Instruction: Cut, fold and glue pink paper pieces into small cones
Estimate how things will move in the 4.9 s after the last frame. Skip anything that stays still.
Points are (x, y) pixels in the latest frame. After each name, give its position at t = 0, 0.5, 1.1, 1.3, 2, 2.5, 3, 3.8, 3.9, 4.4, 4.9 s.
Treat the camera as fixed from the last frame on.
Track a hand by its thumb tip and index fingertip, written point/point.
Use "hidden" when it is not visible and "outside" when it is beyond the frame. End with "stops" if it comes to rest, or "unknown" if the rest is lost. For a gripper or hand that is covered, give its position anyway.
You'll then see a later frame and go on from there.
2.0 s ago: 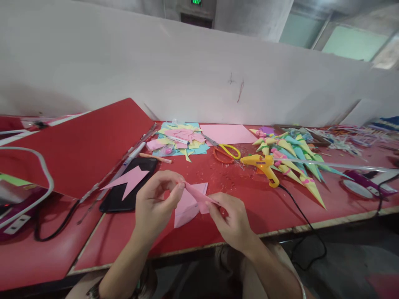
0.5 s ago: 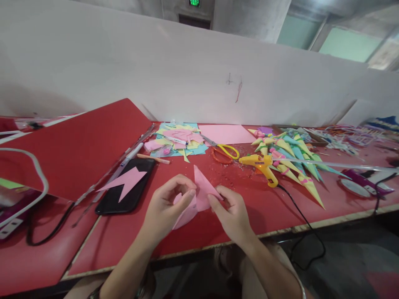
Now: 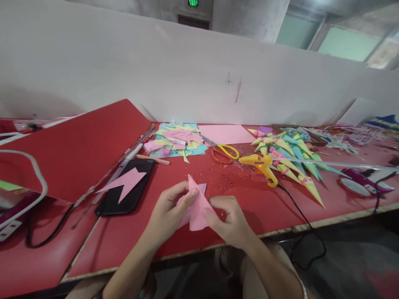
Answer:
pink paper piece: (199, 208) (205, 219) (205, 216) (204, 215) (203, 216) (198, 216) (194, 217) (197, 224) (199, 225) stops
left hand: (196, 191)/(196, 203) (210, 200)/(198, 215) (209, 199)/(196, 211) (208, 197)/(195, 211) (205, 196)/(193, 211) (204, 191)/(206, 201) (205, 191)/(201, 207) (211, 198)/(213, 211) (212, 200)/(213, 214) (210, 197)/(209, 213) (209, 197)/(197, 213)
right hand: (205, 208)/(215, 222) (210, 195)/(207, 196) (219, 185)/(211, 185) (216, 187)/(209, 182) (222, 183)/(220, 202) (213, 190)/(217, 195) (216, 188)/(217, 191) (213, 188)/(210, 197) (215, 187)/(212, 198) (209, 193)/(209, 199) (226, 179)/(217, 182)

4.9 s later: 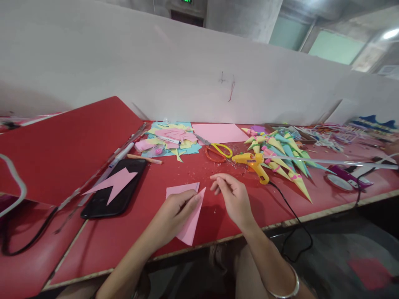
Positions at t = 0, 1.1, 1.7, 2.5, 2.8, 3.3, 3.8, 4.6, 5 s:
pink paper piece: (191, 222) (192, 194) (178, 189) (165, 174) (169, 175) (172, 179) (183, 182) (171, 172) (160, 146)
red and yellow scissors: (215, 149) (215, 149) (215, 149) (215, 149) (215, 149) (215, 149) (209, 148) (214, 143) (214, 177)
yellow hot glue gun: (253, 162) (253, 162) (253, 162) (252, 163) (254, 164) (262, 167) stops
left hand: (201, 196)/(189, 213) (192, 196)/(189, 197) (177, 179)/(174, 186) (180, 179)/(188, 191) (182, 180)/(191, 182) (183, 179)/(194, 189) (184, 182)/(177, 202) (173, 176)/(172, 189) (163, 156)/(163, 162)
right hand: (218, 179)/(209, 181) (215, 181)/(220, 196) (187, 215)/(194, 225) (260, 173)/(262, 171) (262, 177)/(260, 169) (238, 191)/(236, 183) (208, 149)/(212, 147) (205, 139)/(203, 148) (197, 183)/(201, 182)

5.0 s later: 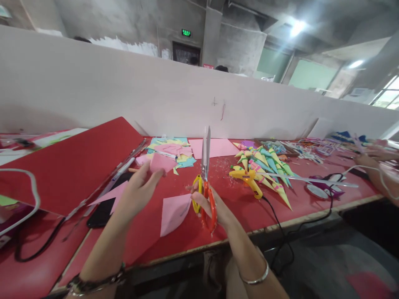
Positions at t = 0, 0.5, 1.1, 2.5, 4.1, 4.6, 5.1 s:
pink paper piece: (162, 164) (151, 152) (157, 162) (159, 169) (122, 200) stops
red and yellow scissors: (204, 188) (198, 189) (197, 192) (198, 193) (197, 193) (206, 183) (209, 180)
left hand: (165, 171)/(164, 176) (155, 156)/(153, 163) (163, 164)/(160, 172) (165, 172)/(152, 182) (127, 201)/(116, 196) unknown
right hand: (191, 193)/(195, 194) (192, 200)/(199, 194) (189, 210)/(201, 201) (189, 212)/(203, 203) (190, 202)/(202, 201) (198, 188)/(207, 191) (204, 186)/(209, 185)

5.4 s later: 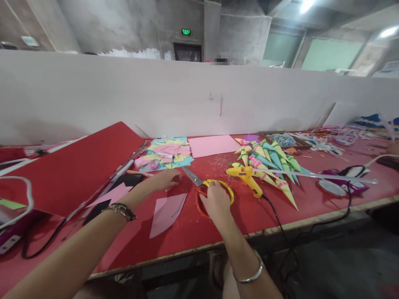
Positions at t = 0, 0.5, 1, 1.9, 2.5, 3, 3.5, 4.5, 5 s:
pink paper piece: (166, 213) (166, 213) (166, 213) (159, 240) (180, 216) (175, 199) (183, 208) (189, 214) (187, 215)
red and yellow scissors: (204, 189) (202, 188) (200, 189) (196, 173) (193, 168) stops
left hand: (176, 183)/(179, 184) (171, 160)/(170, 159) (176, 192)/(177, 178) (126, 271)/(162, 244) (169, 224)/(173, 228) (174, 204)/(176, 200) (172, 215)/(176, 219) (185, 227)/(190, 224) (185, 233)/(190, 225)
right hand: (203, 193)/(208, 187) (204, 194)/(205, 188) (206, 195)/(204, 184) (197, 178)/(200, 173) (180, 201)/(174, 193) (190, 192)/(188, 193) (193, 220)/(186, 219) (203, 228)/(200, 233) (205, 225)/(201, 229)

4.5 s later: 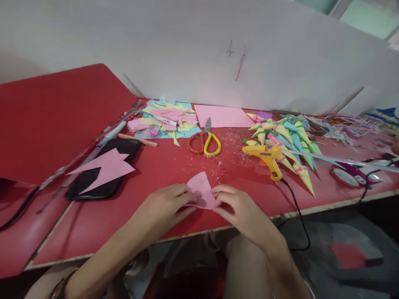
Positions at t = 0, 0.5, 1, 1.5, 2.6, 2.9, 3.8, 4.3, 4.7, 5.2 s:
left hand: (194, 205)/(197, 201) (192, 210)/(197, 202) (194, 203)/(190, 206) (193, 204)/(192, 203) (192, 201)/(176, 209) (191, 200)/(176, 209) (193, 204)/(193, 203) (193, 205)/(185, 206) stops
right hand: (215, 207)/(212, 212) (216, 204)/(212, 208) (219, 202)/(216, 208) (214, 203)/(210, 205) (217, 199)/(215, 205) (225, 201)/(218, 201) (212, 201)/(210, 205) (214, 201)/(212, 205) (219, 202)/(216, 205) (213, 203)/(210, 202)

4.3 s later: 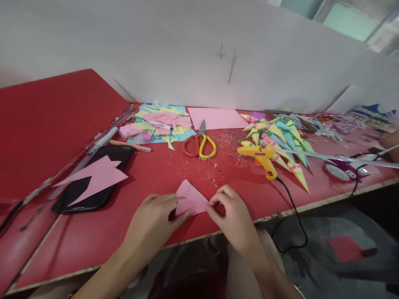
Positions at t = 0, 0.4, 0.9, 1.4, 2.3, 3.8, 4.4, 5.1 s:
pink paper piece: (191, 199) (191, 199) (190, 199) (190, 201) (190, 203) (195, 217) (195, 220) (192, 211)
left hand: (190, 210)/(182, 211) (190, 210)/(182, 213) (191, 209)/(184, 211) (194, 211)/(181, 212) (172, 216)/(179, 205) (184, 236)/(190, 218) (189, 237)/(191, 222) (184, 220)/(177, 229)
right hand: (211, 204)/(210, 209) (217, 205)/(214, 209) (210, 207)/(207, 206) (203, 204)/(206, 209) (200, 208)/(207, 205) (199, 245)/(190, 218) (196, 240)/(191, 222) (194, 214)/(197, 220)

